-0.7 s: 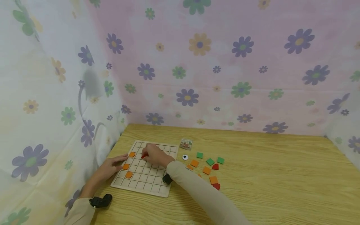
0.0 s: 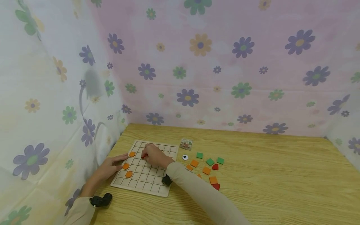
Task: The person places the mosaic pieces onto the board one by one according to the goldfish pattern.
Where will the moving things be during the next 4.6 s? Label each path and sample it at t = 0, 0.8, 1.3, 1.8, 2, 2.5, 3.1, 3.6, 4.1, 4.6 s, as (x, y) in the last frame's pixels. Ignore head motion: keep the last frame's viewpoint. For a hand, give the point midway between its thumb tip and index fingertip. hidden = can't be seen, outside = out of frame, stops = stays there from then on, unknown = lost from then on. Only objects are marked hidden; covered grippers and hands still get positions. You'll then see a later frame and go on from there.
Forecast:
orange square tile: (206, 171) (206, 171) (206, 171) (206, 171) (206, 171) (206, 171) (206, 171) (207, 171) (205, 172) (199, 168)
right hand: (145, 159) (149, 157) (163, 161) (181, 160) (188, 161) (202, 167) (208, 173) (209, 173) (208, 174) (201, 170)

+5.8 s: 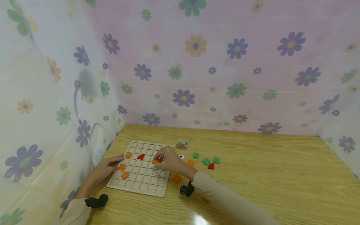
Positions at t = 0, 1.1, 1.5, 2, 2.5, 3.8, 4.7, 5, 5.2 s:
orange square tile: (156, 161) (137, 164) stops
right hand: (157, 164) (140, 167) (139, 165) (146, 162) (164, 161) (190, 158) (181, 158) (180, 158) (178, 159)

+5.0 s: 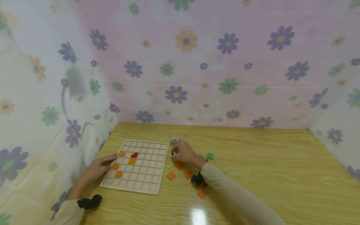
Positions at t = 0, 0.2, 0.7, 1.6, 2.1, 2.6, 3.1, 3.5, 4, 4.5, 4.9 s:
white round eye tile: (173, 154) (171, 154) (158, 157) (134, 164) (129, 166) stops
right hand: (174, 156) (172, 156) (160, 159) (134, 167) (130, 169) (129, 171) (129, 170) (133, 168) (146, 167) (166, 166) (182, 166)

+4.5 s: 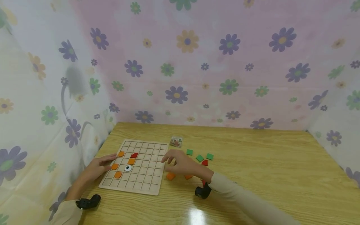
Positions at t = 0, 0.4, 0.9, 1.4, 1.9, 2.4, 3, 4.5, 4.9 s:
red quarter-circle tile: (204, 183) (204, 183) (204, 183) (204, 183) (205, 183) (203, 185) (197, 184) (164, 173) (146, 172)
right hand: (166, 166) (182, 167) (199, 168) (207, 177) (206, 187) (205, 188) (199, 187) (167, 177) (148, 176)

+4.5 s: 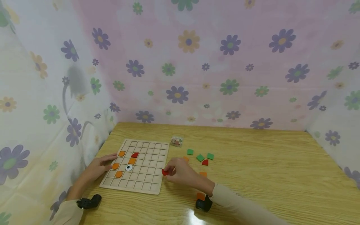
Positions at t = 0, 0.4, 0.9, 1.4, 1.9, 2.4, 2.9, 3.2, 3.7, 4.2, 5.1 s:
red quarter-circle tile: (165, 173) (147, 172) (134, 172) (126, 174) stops
right hand: (168, 176) (149, 176) (136, 176) (130, 179) (129, 178) (129, 179) (134, 176) (144, 172) (162, 169) (179, 169) (202, 190)

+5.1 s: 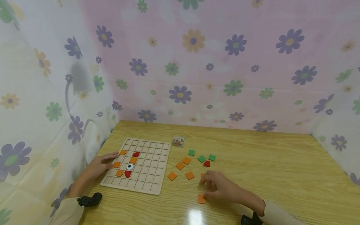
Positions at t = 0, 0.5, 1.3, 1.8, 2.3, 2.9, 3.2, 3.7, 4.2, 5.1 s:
orange square tile: (201, 199) (201, 200) (183, 189) (165, 180) (148, 177) (137, 174) stops
right hand: (203, 192) (204, 202) (186, 191) (168, 182) (151, 179) (137, 177) (137, 177) (137, 178) (141, 176) (185, 176)

